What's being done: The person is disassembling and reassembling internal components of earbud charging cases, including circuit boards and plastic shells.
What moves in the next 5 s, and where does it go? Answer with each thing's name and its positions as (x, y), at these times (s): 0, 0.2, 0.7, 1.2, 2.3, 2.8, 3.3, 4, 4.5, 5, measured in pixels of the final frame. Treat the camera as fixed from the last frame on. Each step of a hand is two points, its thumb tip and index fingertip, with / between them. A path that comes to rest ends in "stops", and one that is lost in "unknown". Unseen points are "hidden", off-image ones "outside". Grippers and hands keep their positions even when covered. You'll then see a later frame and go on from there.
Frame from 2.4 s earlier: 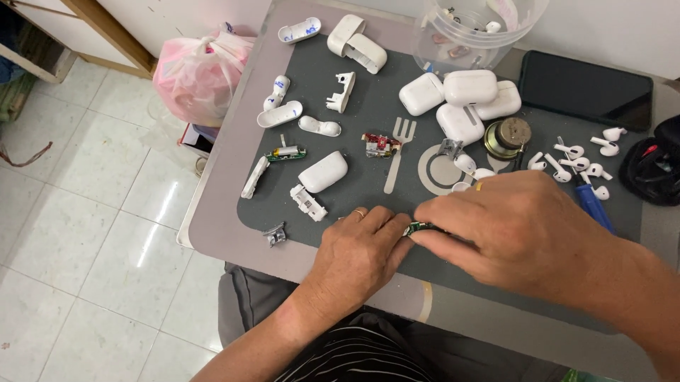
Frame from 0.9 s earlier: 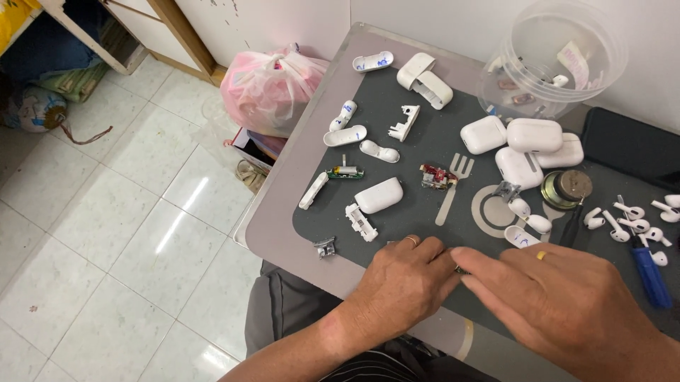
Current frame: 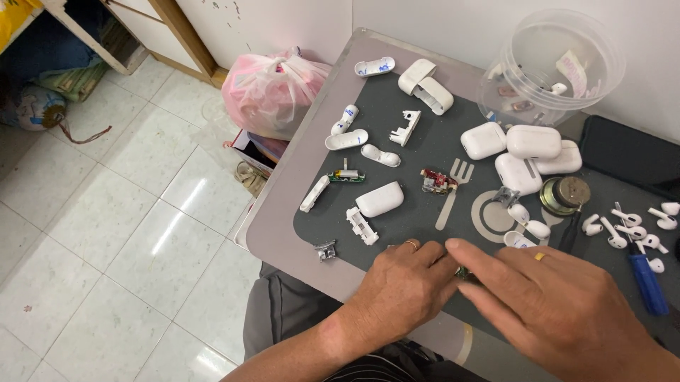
green circuit board in white plastic frame: (461, 272) (461, 271) (464, 273) (472, 269) (468, 271) (478, 267) (495, 271) (499, 265) (498, 252) (492, 245)
black precision screwdriver: hidden hidden hidden hidden hidden hidden (602, 365) (589, 353) (573, 337) (581, 339)
left hand: (456, 269)/(451, 259) (457, 269)/(445, 266) (462, 277)/(454, 258) (467, 280)/(452, 262) (461, 271)/(452, 262) (469, 277)/(463, 258) (481, 276)/(491, 260) (483, 269)/(498, 248) (481, 259)/(490, 241) (475, 254)/(476, 235)
right hand: (473, 286)/(457, 242) (468, 283)/(462, 247) (474, 288)/(464, 247) (472, 283)/(477, 242) (468, 281)/(469, 246) unknown

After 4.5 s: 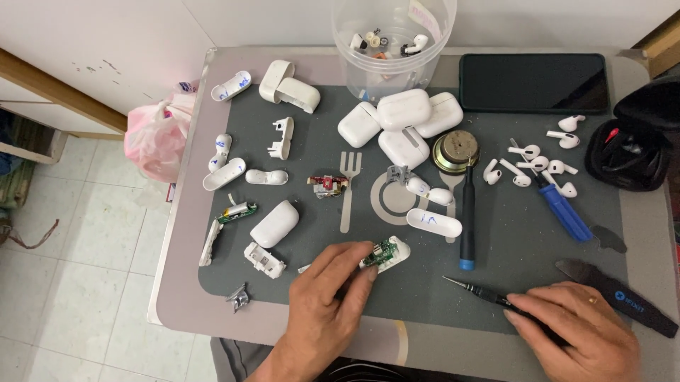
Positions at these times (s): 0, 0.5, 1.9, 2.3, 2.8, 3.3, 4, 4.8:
green circuit board in white plastic frame: (385, 255) (381, 247) (389, 257) (389, 265) (409, 270) (404, 271) (408, 292) (406, 283)
left hand: (371, 268)/(373, 246) (362, 266)/(361, 243) (367, 271)/(373, 255) (368, 280)/(374, 267) (386, 320)/(391, 282) (389, 322)/(390, 294) (377, 322)/(393, 325) (385, 302)/(393, 285)
right hand: (507, 309)/(511, 295) (508, 301)/(513, 286) (601, 331)/(583, 296) (444, 308)/(436, 280) (411, 301)/(418, 262) (415, 306)/(420, 273) (419, 314)/(418, 294) (460, 285)/(464, 266)

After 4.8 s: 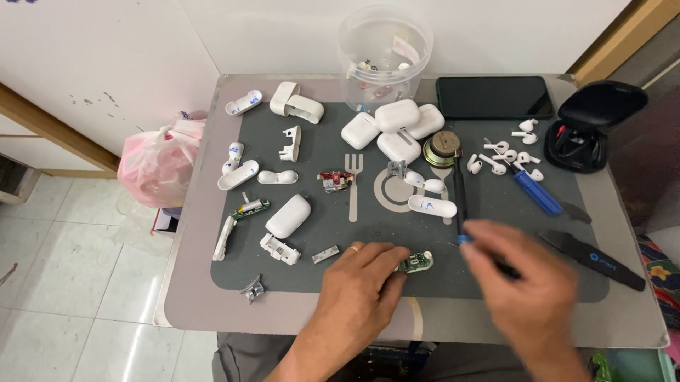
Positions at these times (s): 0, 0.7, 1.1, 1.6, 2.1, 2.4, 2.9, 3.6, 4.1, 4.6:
white case lid shell with blue marking: (432, 206) (432, 206) (432, 206) (432, 206) (431, 211) (414, 202) (432, 167) (429, 174) (432, 161) (425, 168)
small silver metal hinge: (396, 169) (396, 169) (400, 165) (394, 152) (402, 154) (405, 157) (408, 159) (411, 155) (420, 160) (422, 156)
white two-cup lid insert: (424, 181) (424, 181) (428, 175) (437, 174) (435, 167) (435, 167) hidden hidden hidden hidden
left hand: (401, 269)/(407, 251) (407, 263)/(411, 241) (393, 172)/(389, 158) (390, 163)/(393, 145) (405, 164)/(410, 143) (407, 169)/(414, 148) (415, 170)/(419, 149) (417, 163)/(414, 153) (423, 167)/(414, 170) (421, 162)/(411, 170)
right hand: (465, 246)/(467, 225) (429, 190)/(424, 173) (440, 186)/(424, 167) (443, 184)/(430, 167) (436, 222)/(436, 206) (424, 212)/(419, 206) (435, 186)/(430, 168) (420, 189)/(423, 152) (430, 180)/(431, 153) (441, 176)/(427, 155)

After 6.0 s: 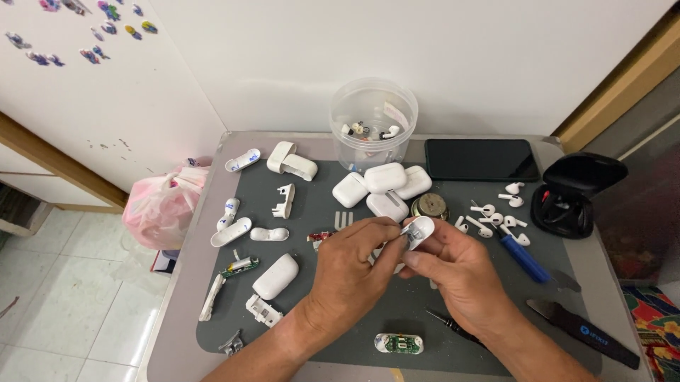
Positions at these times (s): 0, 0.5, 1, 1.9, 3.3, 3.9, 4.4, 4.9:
white case lid shell with blue marking: (416, 232) (410, 239) (405, 241) (412, 239) (415, 233) (412, 234) (420, 238) (411, 236)
left hand: (401, 237)/(400, 235) (400, 240)/(400, 243) (400, 239)/(403, 236) (398, 238)/(395, 250) (403, 239)/(405, 231) (411, 243)/(412, 234) (414, 249)/(412, 249) (408, 242)/(401, 254)
right hand: (406, 257)/(402, 231) (407, 260)/(406, 218) (401, 263)/(405, 219) (408, 260)/(405, 214) (415, 248)/(413, 212) (420, 248)/(412, 215) (425, 242)/(415, 224) (417, 247)/(406, 220)

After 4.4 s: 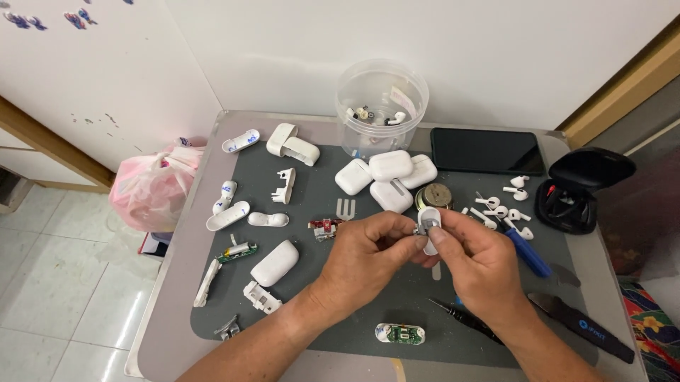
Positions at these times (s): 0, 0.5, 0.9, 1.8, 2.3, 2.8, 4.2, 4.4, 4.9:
white case lid shell with blue marking: (429, 229) (419, 227) (413, 233) (415, 226) (416, 227) (420, 218) stops
small silver metal hinge: (424, 228) (417, 223) (411, 231) (414, 225) (412, 224) (406, 224) (410, 225) (412, 223) (417, 220)
left hand: (425, 241)/(422, 240) (417, 233)/(409, 245) (415, 232)/(424, 228) (411, 235)/(412, 221) (413, 236)/(410, 235) (402, 232)/(391, 247) (405, 233)/(396, 252) (410, 231)/(402, 251) (409, 230)/(412, 242)
right hand: (434, 234)/(424, 214) (425, 238)/(414, 210) (421, 244)/(405, 216) (425, 240)/(419, 206) (423, 248)/(421, 215) (429, 235)/(421, 203) (429, 238)/(415, 215) (430, 236)/(415, 214) (428, 235)/(423, 205)

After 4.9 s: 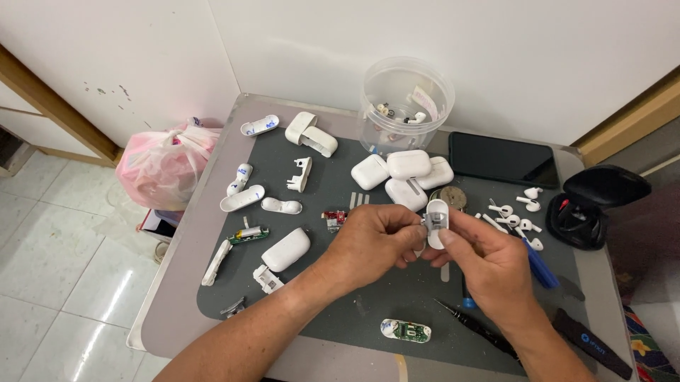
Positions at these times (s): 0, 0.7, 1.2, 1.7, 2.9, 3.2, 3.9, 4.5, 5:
white case lid shell with blue marking: (437, 223) (435, 230) (444, 233) (439, 227) (438, 222) (438, 221) (438, 223) (444, 219) (504, 191)
small silver metal hinge: (433, 221) (432, 228) (440, 231) (436, 223) (438, 220) (437, 219) (436, 220) (439, 218) (496, 190)
left hand: (426, 229)/(427, 242) (432, 234)/(432, 238) (436, 241)/(448, 225) (432, 234)/(444, 221) (429, 228)/(431, 219) (421, 226)/(426, 224) (426, 226)/(430, 217) (418, 216)/(427, 212) (414, 221)/(420, 207)
right hand: (443, 236)/(439, 206) (439, 243)/(437, 214) (445, 239)/(440, 219) (448, 240)/(435, 208) (440, 240)/(440, 206) (443, 239)/(443, 207) (440, 243)/(443, 209) (455, 232)/(438, 215) (516, 205)/(503, 183)

